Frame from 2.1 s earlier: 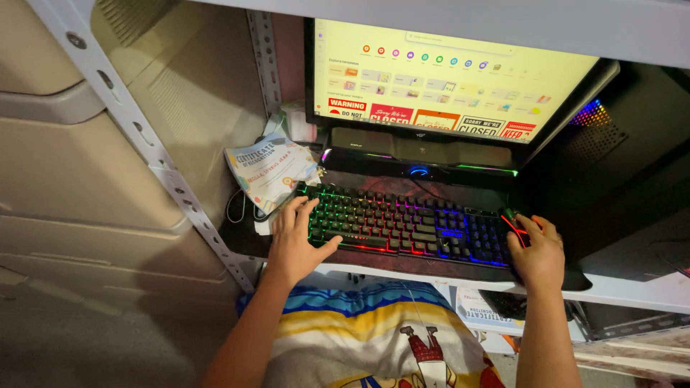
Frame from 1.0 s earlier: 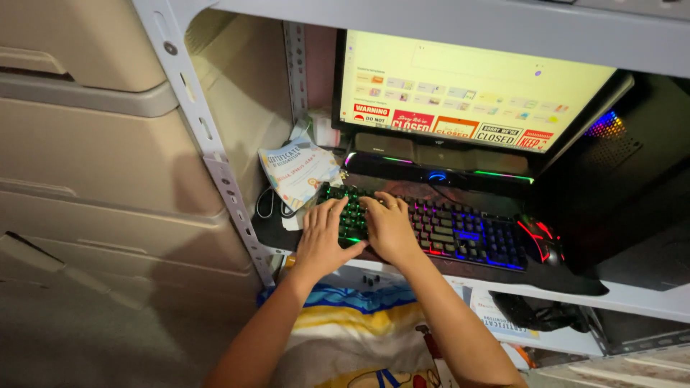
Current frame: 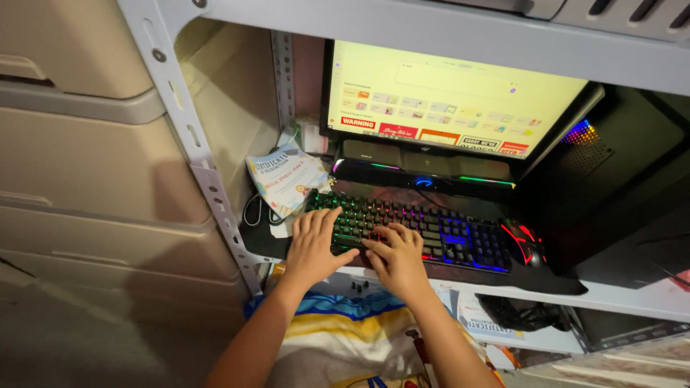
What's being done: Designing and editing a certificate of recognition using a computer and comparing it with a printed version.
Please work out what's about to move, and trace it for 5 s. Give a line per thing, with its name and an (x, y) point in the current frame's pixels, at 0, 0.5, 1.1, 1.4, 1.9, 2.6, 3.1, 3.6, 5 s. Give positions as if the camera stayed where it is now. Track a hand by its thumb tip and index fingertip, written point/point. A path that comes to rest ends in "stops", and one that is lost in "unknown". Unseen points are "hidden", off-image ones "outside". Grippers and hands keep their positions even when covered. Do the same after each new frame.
left hand: (356, 252)/(339, 208) (357, 251)/(337, 203) (358, 250)/(344, 220) (358, 251)/(341, 214) (360, 256)/(348, 226) (373, 256)/(356, 215) (371, 250)/(356, 218) (365, 247)/(346, 232) (352, 229)/(328, 200)
right hand: (367, 252)/(365, 245) (392, 241)/(400, 226) (405, 236)/(412, 231) (386, 248)/(389, 247) (402, 243)/(406, 243) (403, 243)/(405, 244) (389, 234)/(388, 221) (386, 234)/(384, 227) (467, 236)/(481, 224)

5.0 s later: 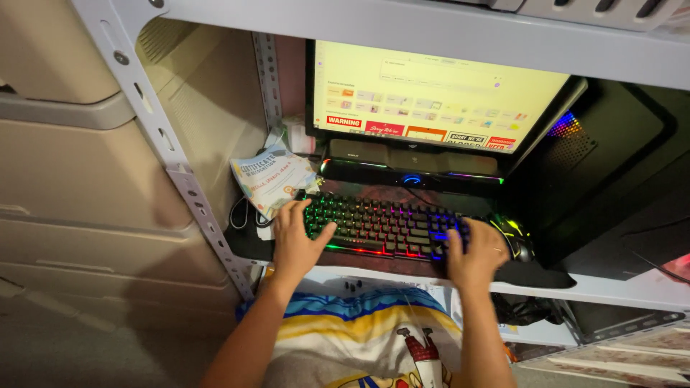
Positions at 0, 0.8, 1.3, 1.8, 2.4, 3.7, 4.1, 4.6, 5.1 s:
black gaming mouse with LED lights: (512, 239) (504, 227) (510, 223) (510, 229) (510, 238) (517, 237) (515, 232) stops
left hand: (335, 227)/(310, 200) (301, 211)/(289, 199) (294, 214)/(289, 200) unknown
right hand: (451, 231)/(465, 219) (491, 227)/(508, 215) (501, 230)/(515, 218) (499, 232)/(513, 218) (500, 238)/(513, 222) (500, 231)/(518, 223) (498, 235)/(515, 223) stops

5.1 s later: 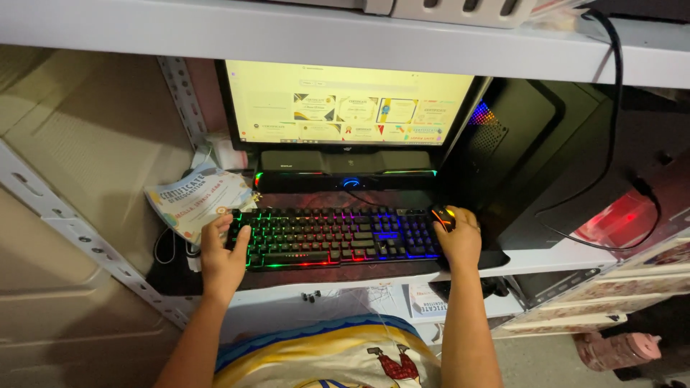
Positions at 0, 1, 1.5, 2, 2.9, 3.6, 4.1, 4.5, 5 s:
left hand: (248, 226)/(229, 217) (244, 228)/(231, 223) (243, 229)/(232, 225) stops

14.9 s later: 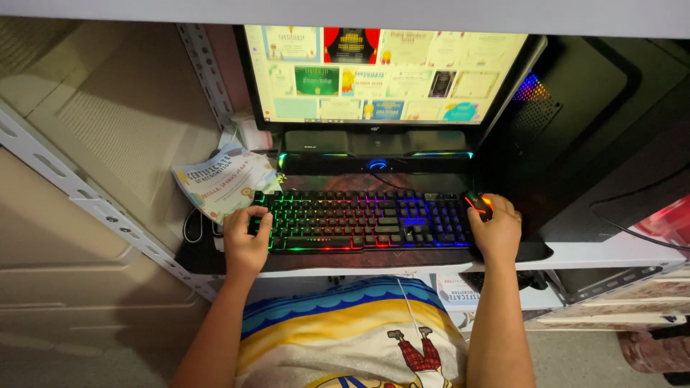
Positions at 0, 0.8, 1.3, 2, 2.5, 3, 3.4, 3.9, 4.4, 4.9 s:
left hand: (270, 216)/(266, 215) (270, 217)/(266, 214) (269, 216)/(267, 214) (269, 216)/(266, 214) (269, 215)/(266, 212) (269, 215)/(266, 213) (269, 215)/(267, 214) (270, 216)/(267, 214) (273, 215)/(266, 211) outside/(405, 369)

